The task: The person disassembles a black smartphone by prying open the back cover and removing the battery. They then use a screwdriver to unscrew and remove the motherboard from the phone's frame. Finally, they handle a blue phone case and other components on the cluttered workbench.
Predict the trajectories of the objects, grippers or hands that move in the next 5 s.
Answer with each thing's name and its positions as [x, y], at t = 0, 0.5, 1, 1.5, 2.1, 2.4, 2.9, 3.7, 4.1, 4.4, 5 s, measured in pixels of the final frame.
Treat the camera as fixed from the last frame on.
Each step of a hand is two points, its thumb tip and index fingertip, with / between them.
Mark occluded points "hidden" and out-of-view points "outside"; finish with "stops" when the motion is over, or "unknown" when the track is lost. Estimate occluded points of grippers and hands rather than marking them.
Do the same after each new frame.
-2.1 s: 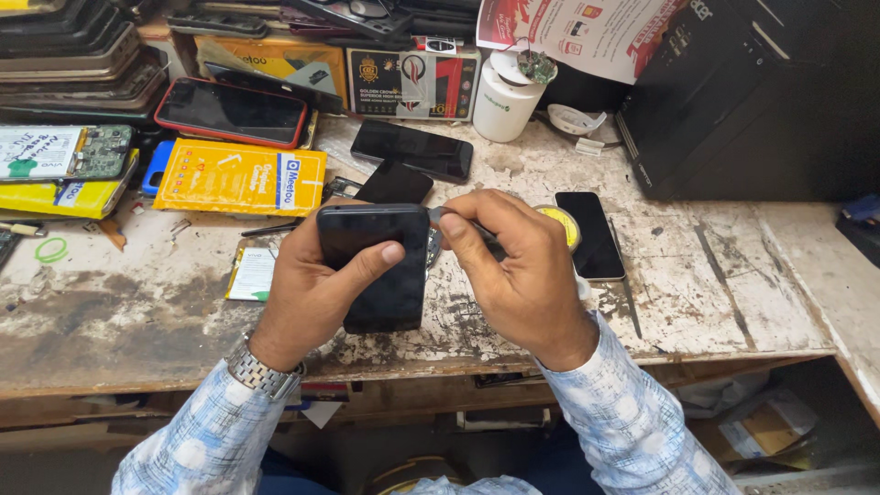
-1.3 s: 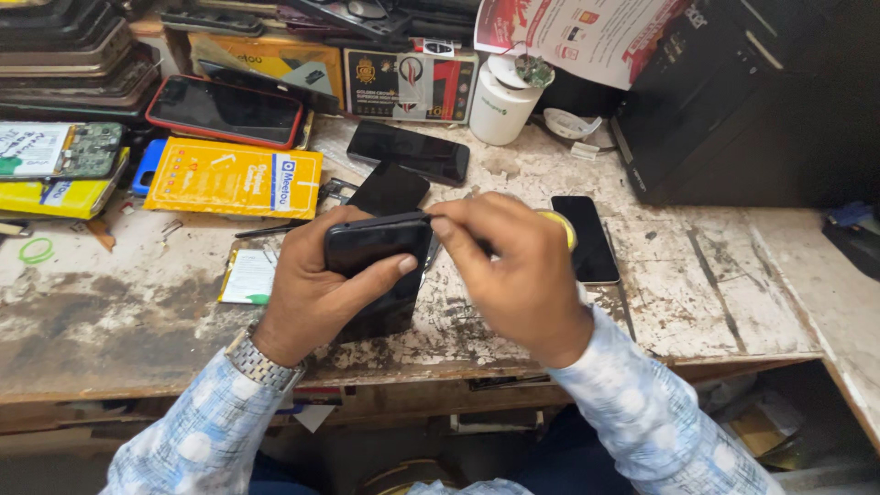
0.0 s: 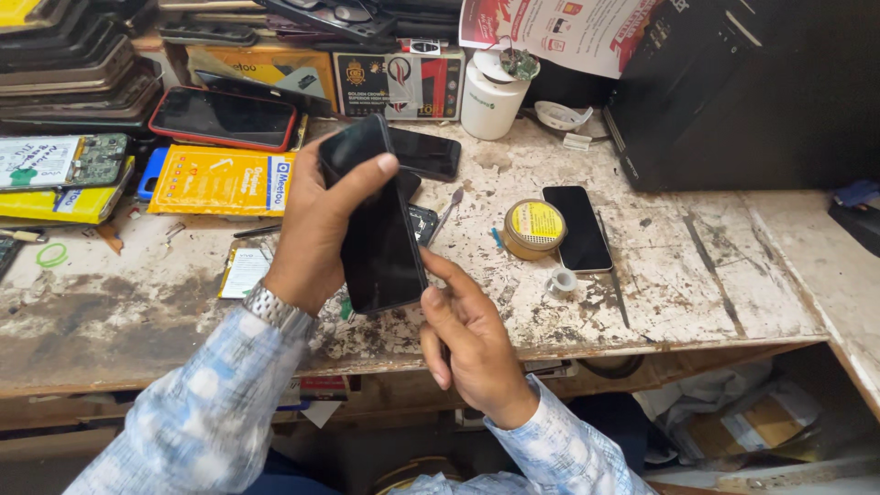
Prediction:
black Mi smartphone: [374, 216] [364, 220] [367, 227] [376, 224] [376, 226] [393, 226] [395, 228] [378, 222] [372, 220] [360, 221] [339, 245]
dark phone back cover: hidden hidden hidden [415, 229] [415, 228] [432, 236] [429, 245] [413, 234] [409, 232] [410, 236] [401, 256]
left hand: [383, 163]/[359, 135] [391, 208]/[344, 143] [399, 216]/[357, 156] [397, 211]/[369, 161] [400, 210]/[377, 164] [428, 219]/[383, 151] [425, 219]/[374, 158] [398, 199]/[400, 175] [394, 191]/[416, 173] [376, 186]/[412, 203] [327, 199]/[361, 204]
right hand: [435, 295]/[418, 255] [415, 309]/[403, 260] [413, 315]/[405, 261] [421, 310]/[419, 250] [419, 308]/[416, 249] [416, 311]/[431, 244] [408, 312]/[437, 229] [397, 306]/[435, 225] [394, 306]/[432, 224] [401, 311]/[434, 229] [414, 319]/[438, 248]

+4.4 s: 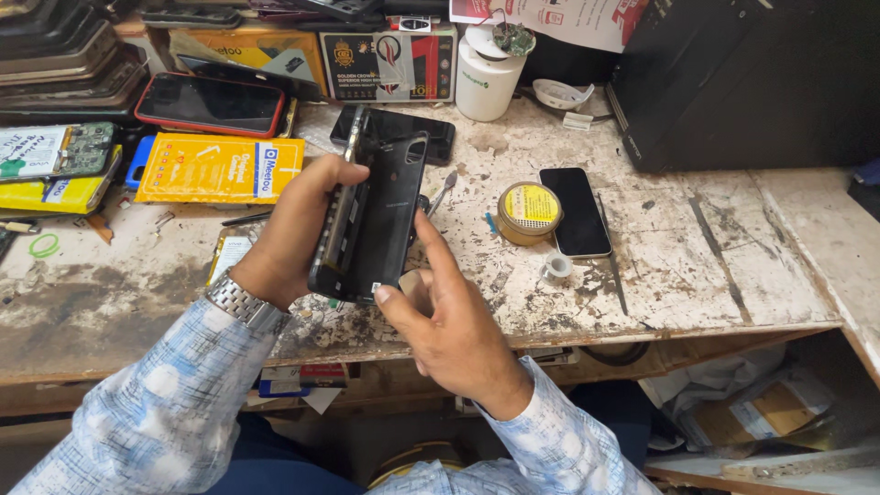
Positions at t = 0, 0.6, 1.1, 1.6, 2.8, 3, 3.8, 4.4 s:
black Mi smartphone: [341, 206] [322, 231] [326, 247] [285, 275] [267, 328] [263, 327] [251, 325] [239, 331]
dark phone back cover: [388, 220] [383, 241] [384, 249] [423, 245] [380, 305] [365, 318] stops
left hand: [356, 169]/[396, 186] [308, 183]/[344, 188] [290, 204]/[323, 195] [234, 235]/[291, 205] [216, 291]/[278, 245] [210, 293]/[272, 243] [191, 294]/[258, 245] [165, 305]/[246, 258]
right hand: [384, 298]/[420, 213] [400, 306]/[426, 233] [410, 312]/[427, 244] [479, 304]/[483, 241] [445, 281]/[454, 276] [447, 272]/[449, 266] [469, 288]/[474, 274] [456, 277]/[464, 265]

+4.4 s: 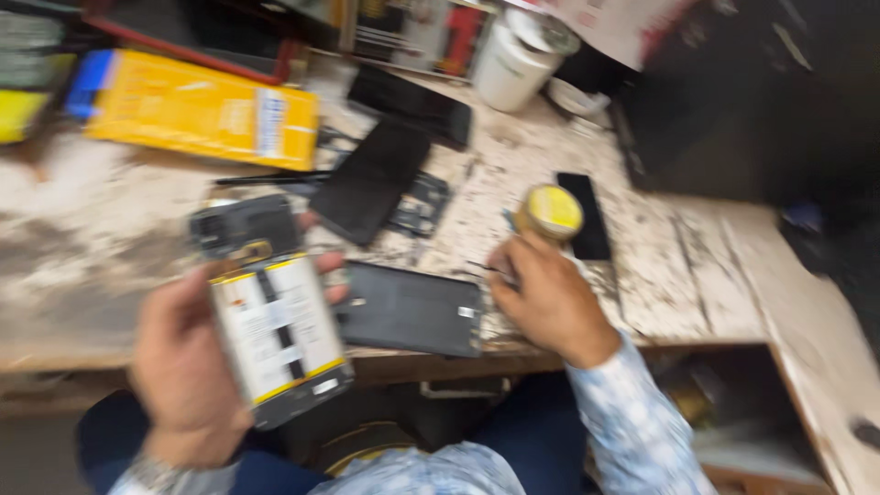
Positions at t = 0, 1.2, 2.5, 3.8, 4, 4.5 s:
black Mi smartphone: [272, 311] [133, 290] [170, 269] [182, 293] [180, 295] [169, 297]
small black SIM tray: [484, 267] [396, 315] stops
black phone screen panel: [369, 182] [369, 182] [369, 182] [403, 160] [408, 138] [398, 191]
left hand: [195, 273]/[280, 226] outside/[90, 189] [58, 247]/[130, 173] [87, 278]/[154, 202] [77, 283]/[147, 205] [53, 292]/[119, 206]
right hand: [492, 277]/[500, 265] [406, 191]/[398, 177] [437, 230]/[418, 197] [448, 183]/[392, 123] [450, 170]/[400, 101] [439, 220]/[401, 161]

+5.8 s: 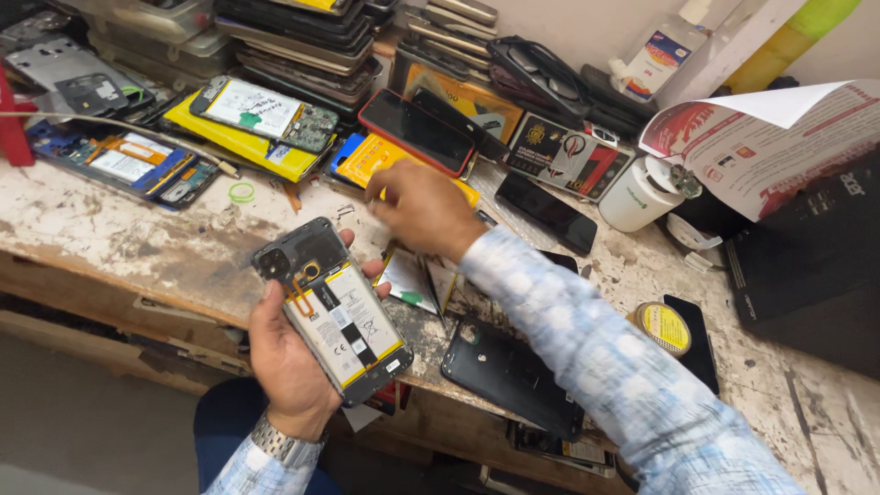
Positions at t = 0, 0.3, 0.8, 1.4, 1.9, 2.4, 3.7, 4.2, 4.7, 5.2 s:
black Mi smartphone: [333, 311] [397, 328] [491, 412] [503, 417] [497, 415] [495, 413] [491, 401] [492, 411] [507, 429] [507, 433]
silver precision screwdriver: hidden [539, 152] [620, 376] [595, 386] [582, 381] [569, 377] [583, 366] [609, 368] [615, 378] [612, 371]
left hand: [271, 279]/[330, 230] [332, 264]/[414, 245] [455, 326]/[524, 319] [465, 325]/[534, 331] [467, 329]/[527, 327] [465, 325]/[526, 331] [455, 311]/[523, 338] [455, 320]/[528, 347] [479, 333]/[549, 363] [483, 334]/[547, 341]
right hand: [374, 209]/[374, 201] [549, 145]/[541, 128] [640, 383]/[642, 365] [610, 396]/[614, 380] [590, 387]/[596, 371] [575, 385]/[573, 354] [582, 384]/[587, 357] [606, 379]/[605, 363] [612, 387]/[614, 371] [607, 379]/[610, 364]

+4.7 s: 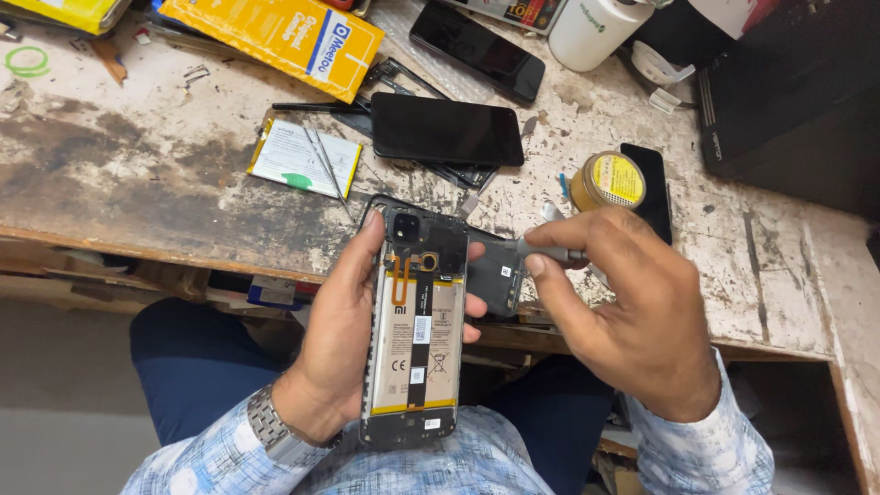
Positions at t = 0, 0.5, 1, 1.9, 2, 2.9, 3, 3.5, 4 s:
black Mi smartphone: [415, 329] [416, 333] [414, 330] [408, 324] [407, 324] [422, 328] [427, 326] [428, 316] [425, 311]
silver precision screwdriver: [542, 252] [537, 243] [519, 240] [523, 227] [524, 229] [551, 239] [530, 245] [523, 235] [518, 227]
left hand: [369, 218]/[466, 243] [371, 218]/[464, 216] [377, 221]/[460, 217] [366, 215]/[455, 212] [365, 213]/[455, 211] [383, 218]/[472, 223] [388, 215]/[469, 206] [388, 209]/[467, 192] [384, 200]/[466, 185]
right hand: [538, 262]/[540, 243] [531, 255]/[534, 235] [517, 250]/[525, 228] [534, 216]/[531, 185] [530, 250]/[535, 210] [554, 251]/[559, 236] [537, 259]/[541, 240] [539, 232]/[540, 218] [521, 231]/[534, 213]

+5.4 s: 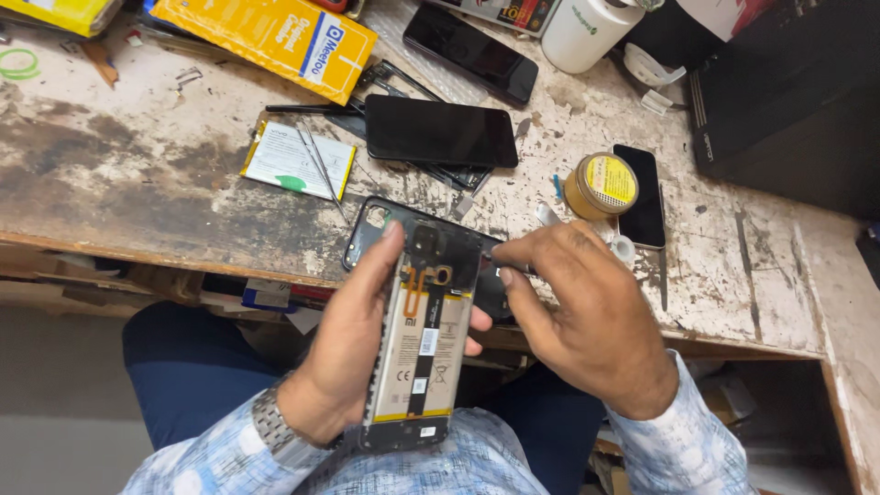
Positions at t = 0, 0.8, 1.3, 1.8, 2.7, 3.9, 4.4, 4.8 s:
black Mi smartphone: [424, 336] [426, 329] [426, 325] [425, 320] [418, 314] [431, 340] [431, 338] [427, 329]
silver precision screwdriver: [498, 257] [508, 248] [496, 248] [516, 251] [526, 245] [502, 244] [493, 234] [516, 223]
left hand: [388, 228]/[476, 263] [396, 219]/[472, 206] [394, 217]/[469, 204] [394, 212]/[467, 198] [380, 203]/[457, 197] [405, 228]/[475, 211] [407, 228]/[474, 209] [404, 221]/[473, 203]
right hand: [511, 276]/[509, 259] [514, 264]/[516, 245] [500, 278]/[504, 260] [499, 260]/[519, 199] [519, 258]/[529, 238] [500, 255]/[506, 237] [505, 232]/[507, 209] [496, 239]/[526, 175]

